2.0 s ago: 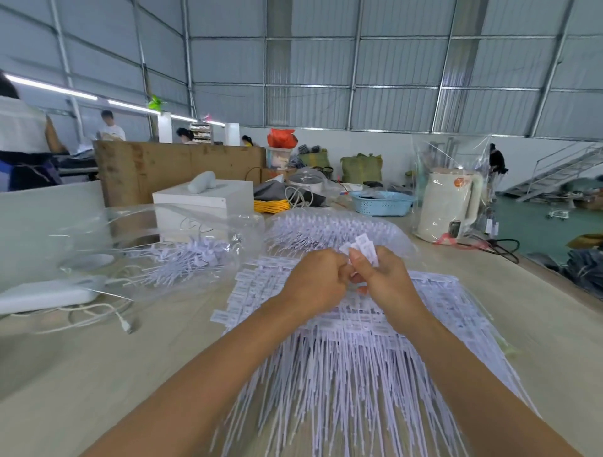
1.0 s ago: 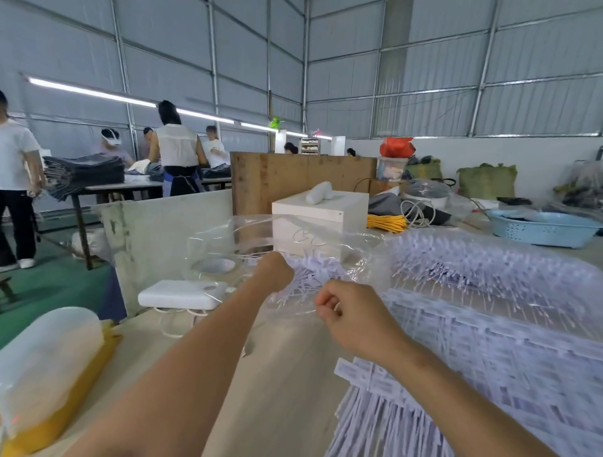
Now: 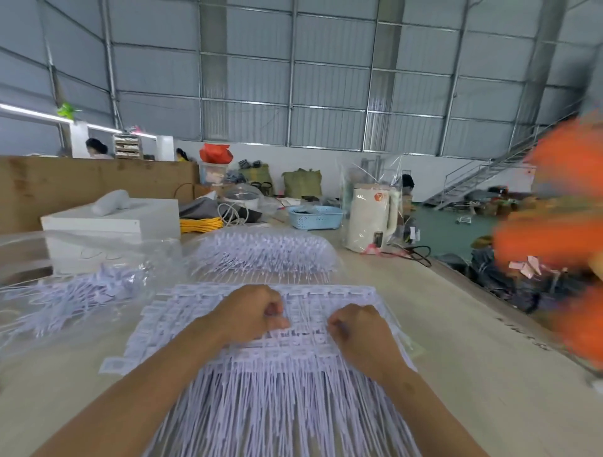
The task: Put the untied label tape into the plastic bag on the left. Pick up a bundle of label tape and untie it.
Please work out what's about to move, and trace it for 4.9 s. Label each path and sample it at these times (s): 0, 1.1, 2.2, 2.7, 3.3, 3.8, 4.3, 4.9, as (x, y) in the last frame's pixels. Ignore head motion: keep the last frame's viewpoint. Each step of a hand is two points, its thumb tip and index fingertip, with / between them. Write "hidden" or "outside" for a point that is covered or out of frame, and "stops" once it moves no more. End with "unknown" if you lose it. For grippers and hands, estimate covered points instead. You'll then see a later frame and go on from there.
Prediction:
white label tape bundle: hidden (264, 286) (275, 315) (277, 326) (278, 328) (267, 327) (266, 330) (262, 325)
left hand: (291, 321)/(279, 319) (296, 275)/(281, 278) (307, 316)/(305, 303) (342, 321)/(340, 317) (348, 310)/(346, 316) (339, 318)/(327, 323) (333, 302)/(322, 313) (331, 312)/(335, 312)
right hand: (330, 320)/(327, 325) (335, 316)/(328, 320) (344, 297)/(351, 306) (350, 302)/(352, 312) (374, 298)/(372, 309) (343, 311)/(348, 324) (342, 296)/(345, 306) (322, 307)/(326, 301)

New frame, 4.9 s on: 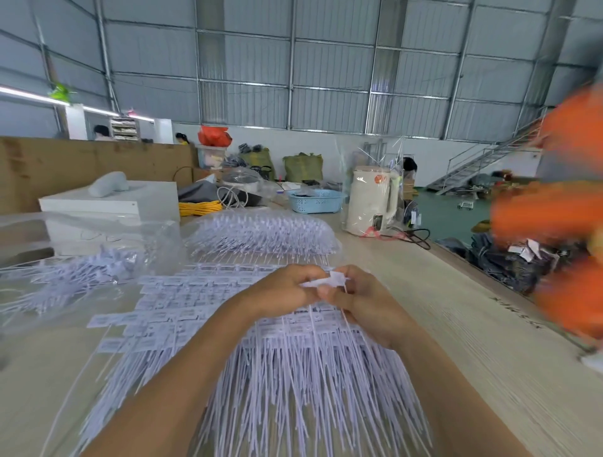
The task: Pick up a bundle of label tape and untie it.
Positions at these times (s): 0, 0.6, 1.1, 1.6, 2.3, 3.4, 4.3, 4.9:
white label tape bundle: (259, 303) (257, 309) (265, 307) (266, 310) (271, 309) (277, 300) (279, 294) (288, 290)
left hand: (327, 291)/(332, 291) (316, 289)/(302, 306) (316, 282)/(309, 297) (313, 305)/(324, 281) (309, 285)/(301, 299) (294, 287)/(301, 294) (293, 276)/(281, 299) (274, 285)/(288, 292)
right hand: (318, 287)/(323, 281) (316, 291)/(322, 299) (347, 267)/(353, 283) (302, 287)/(315, 292) (307, 291)/(318, 295) (292, 301)/(306, 287) (297, 288)/(305, 286) (306, 265)/(309, 265)

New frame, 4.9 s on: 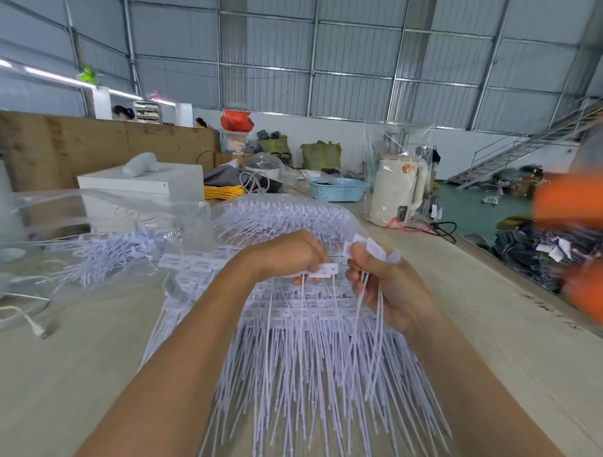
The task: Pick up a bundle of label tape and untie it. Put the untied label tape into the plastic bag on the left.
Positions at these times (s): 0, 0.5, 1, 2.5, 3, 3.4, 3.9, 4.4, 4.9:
white label tape bundle: (325, 273) (325, 273) (325, 266) (367, 259) (303, 250) (136, 245) (128, 246) hidden hidden
left hand: (311, 268)/(323, 276) (319, 280)/(325, 262) (310, 258)/(290, 264) (388, 287)/(368, 268) (291, 261)/(293, 282) (102, 259)/(94, 277) (109, 257)/(105, 256) (195, 248)/(175, 259) (300, 285)/(296, 284)
right hand: (347, 249)/(348, 249) (315, 283)/(325, 265) (312, 264)/(320, 279) (359, 236)/(363, 247) (295, 235)/(297, 239) (155, 258)/(156, 246) (173, 270)/(163, 269) (223, 261)/(213, 261) (342, 289)/(333, 290)

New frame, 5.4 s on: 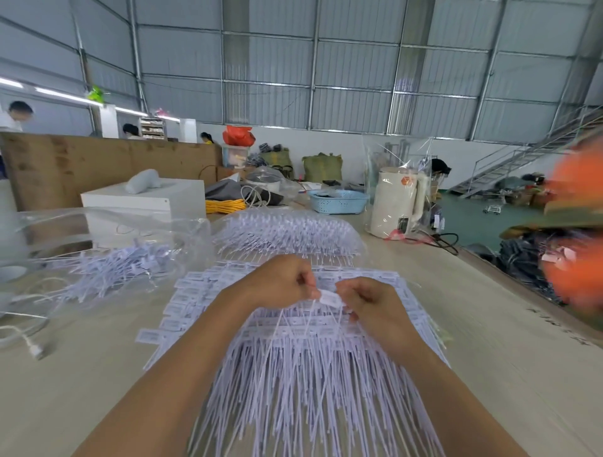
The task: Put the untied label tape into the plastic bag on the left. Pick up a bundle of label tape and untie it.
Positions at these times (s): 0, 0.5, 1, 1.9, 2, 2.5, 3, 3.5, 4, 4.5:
white label tape bundle: (313, 301) (321, 281) (327, 279) (333, 281) (335, 279) (334, 283) (337, 282) (334, 283) (330, 284) (326, 284)
left hand: (320, 292)/(313, 293) (340, 270)/(333, 270) (333, 269)/(324, 286) (345, 265)/(338, 287) (338, 271)/(342, 286) (330, 291)/(333, 287) (333, 274)/(330, 290) (331, 272)/(322, 285) (307, 283)/(326, 293) (320, 278)/(319, 262)
right hand: (340, 290)/(336, 294) (346, 269)/(345, 268) (336, 275)/(336, 275) (374, 267)/(376, 267) (371, 260)/(370, 257) (332, 284)/(331, 279) (334, 277)/(342, 279) (368, 264)/(373, 271) (337, 279)/(347, 275) (325, 279)/(338, 274)

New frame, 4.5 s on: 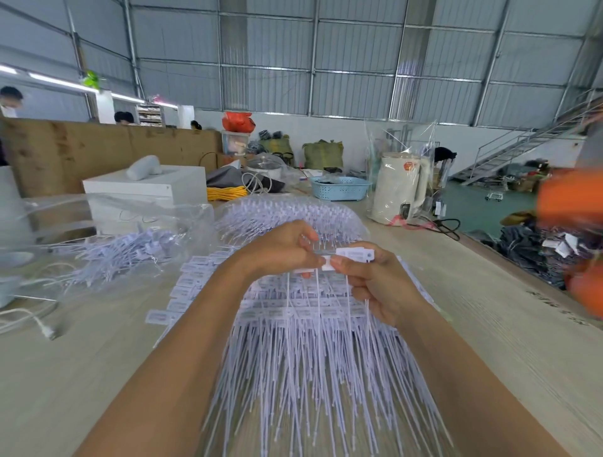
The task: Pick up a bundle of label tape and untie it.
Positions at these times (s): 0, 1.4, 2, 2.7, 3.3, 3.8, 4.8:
white label tape bundle: (332, 267) (332, 263) (337, 263) (334, 260) (387, 243) (341, 257) (129, 247)
left hand: (325, 261)/(324, 246) (317, 253)/(326, 265) (320, 262)/(328, 242) (328, 253)/(326, 254) (328, 229)/(335, 230) (334, 235)/(340, 231) (100, 265)/(104, 282)
right hand: (330, 262)/(343, 257) (362, 230)/(366, 239) (325, 268)/(333, 261) (328, 261)/(340, 261) (375, 226)/(378, 221) (330, 243)/(324, 238) (127, 244)/(127, 239)

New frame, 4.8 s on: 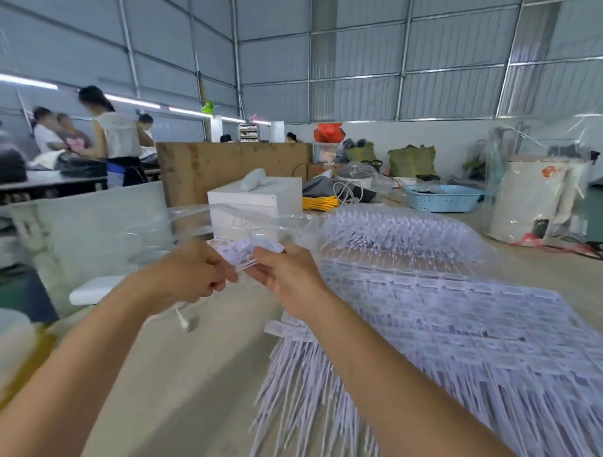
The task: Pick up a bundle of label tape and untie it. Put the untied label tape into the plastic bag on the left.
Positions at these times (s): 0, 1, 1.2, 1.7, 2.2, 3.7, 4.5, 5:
white label tape bundle: hidden hidden hidden hidden (436, 282) (457, 239) (430, 302) (432, 311)
left hand: (229, 271)/(232, 287) (246, 259)/(236, 250) (281, 238)/(272, 231) (466, 325)/(437, 322) (459, 283)/(437, 275) (461, 242)/(470, 250) (558, 301)/(534, 294) (554, 301)/(544, 324)
right hand: (251, 253)/(252, 248) (320, 282)/(312, 279) (348, 281)/(340, 278) (550, 327)/(528, 321) (552, 322)/(542, 326) outside/(587, 268) (579, 297)/(575, 296) (561, 304)/(555, 302)

